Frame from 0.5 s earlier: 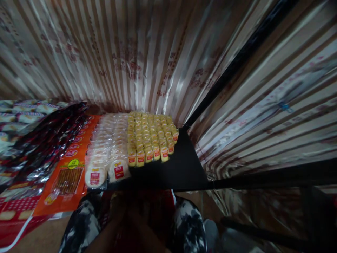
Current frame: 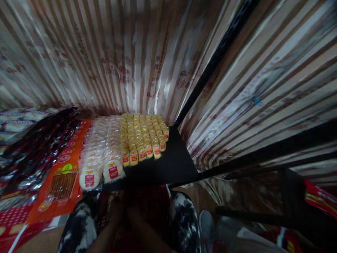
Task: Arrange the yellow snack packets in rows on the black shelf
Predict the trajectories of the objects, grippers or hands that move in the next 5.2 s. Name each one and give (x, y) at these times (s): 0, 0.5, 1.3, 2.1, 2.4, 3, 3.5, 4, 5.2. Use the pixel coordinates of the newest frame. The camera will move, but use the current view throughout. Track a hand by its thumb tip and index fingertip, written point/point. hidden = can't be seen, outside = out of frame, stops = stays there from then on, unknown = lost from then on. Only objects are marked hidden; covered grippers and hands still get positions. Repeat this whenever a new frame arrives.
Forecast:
yellow snack packet with red label: hidden (136, 196) (168, 163) (167, 139) stops

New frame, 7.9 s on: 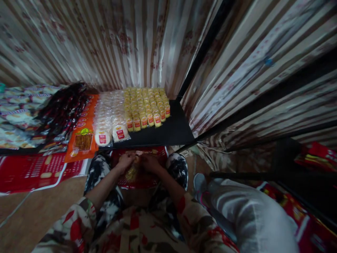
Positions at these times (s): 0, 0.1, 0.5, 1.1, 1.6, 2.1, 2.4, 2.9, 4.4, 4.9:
yellow snack packet with red label: (137, 159) (137, 162) (144, 158) (174, 126) (172, 112) stops
right hand: (142, 162)/(138, 157) (142, 164)/(138, 159) (145, 161)/(143, 156) (174, 130)/(174, 126) (173, 116)/(173, 113) (171, 116)/(171, 113) (171, 117)/(173, 113) (167, 135)/(165, 132) (134, 153)/(134, 151) (141, 159)/(139, 159)

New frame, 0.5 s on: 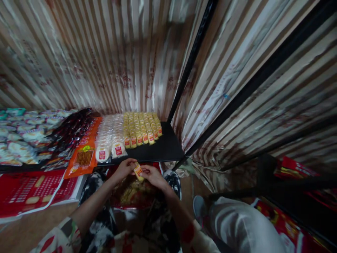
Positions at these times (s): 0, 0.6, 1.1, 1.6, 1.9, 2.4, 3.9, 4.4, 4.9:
yellow snack packet with red label: (138, 171) (164, 142) (163, 131) stops
yellow snack packet with red label: hidden hidden hidden hidden hidden hidden hidden (134, 172) (136, 162)
left hand: (139, 165)/(137, 162) (162, 147)/(163, 143) (163, 143)/(163, 139) (161, 143)/(163, 139) (159, 148)/(163, 146) (150, 171)/(155, 171) unknown
right hand: (139, 174)/(138, 170) (165, 146)/(165, 143) (164, 134)/(164, 132) (162, 135)/(163, 132) (163, 135)/(164, 132) (158, 150)/(157, 148) (130, 170)/(129, 167) (136, 175)/(134, 175) (139, 168)/(138, 165)

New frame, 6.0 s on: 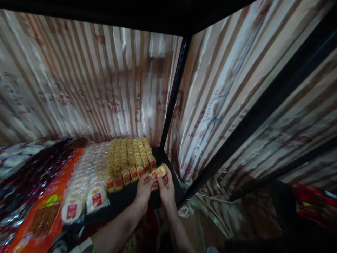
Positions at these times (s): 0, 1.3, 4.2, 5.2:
yellow snack packet with red label: (158, 172) (151, 143) stops
left hand: (152, 176)/(153, 175) (160, 175)/(161, 165) (125, 218)/(126, 212) (140, 206)/(140, 200)
right hand: (159, 173)/(164, 164) (151, 145)/(152, 143) unknown

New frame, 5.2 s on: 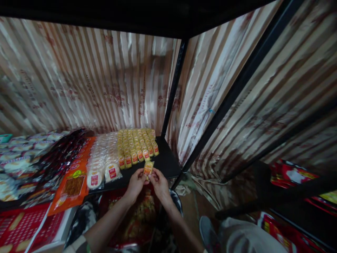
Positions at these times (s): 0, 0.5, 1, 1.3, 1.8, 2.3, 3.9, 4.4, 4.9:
yellow snack packet with red label: (148, 169) (165, 144) (159, 135) (155, 135) stops
left hand: (149, 174)/(148, 171) (164, 154)/(164, 149) (165, 149)/(165, 140) (163, 153)/(162, 144) (160, 149)/(159, 142) (160, 151)/(161, 143) (135, 218)/(140, 212) unknown
right hand: (150, 175)/(150, 170) (167, 147)/(167, 144) (161, 139)/(160, 136) (158, 138)/(157, 136) (156, 138)/(157, 138) (155, 137)/(156, 132) unknown

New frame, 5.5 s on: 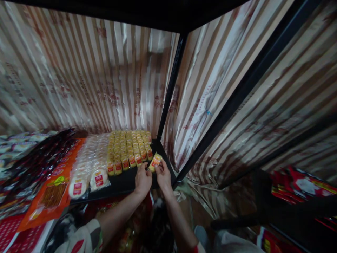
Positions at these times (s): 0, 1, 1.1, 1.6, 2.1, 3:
yellow snack packet with red label: (155, 162) (151, 139) stops
left hand: (148, 171)/(149, 164) (154, 152)/(153, 143) (153, 152)/(154, 143) (153, 151)/(154, 143) (154, 159)/(159, 149) (113, 239)/(116, 239)
right hand: (156, 165)/(159, 157) (152, 143)/(152, 138) (152, 143)/(151, 138) (152, 143)/(151, 138) (157, 145)/(157, 141) (119, 231)/(115, 227)

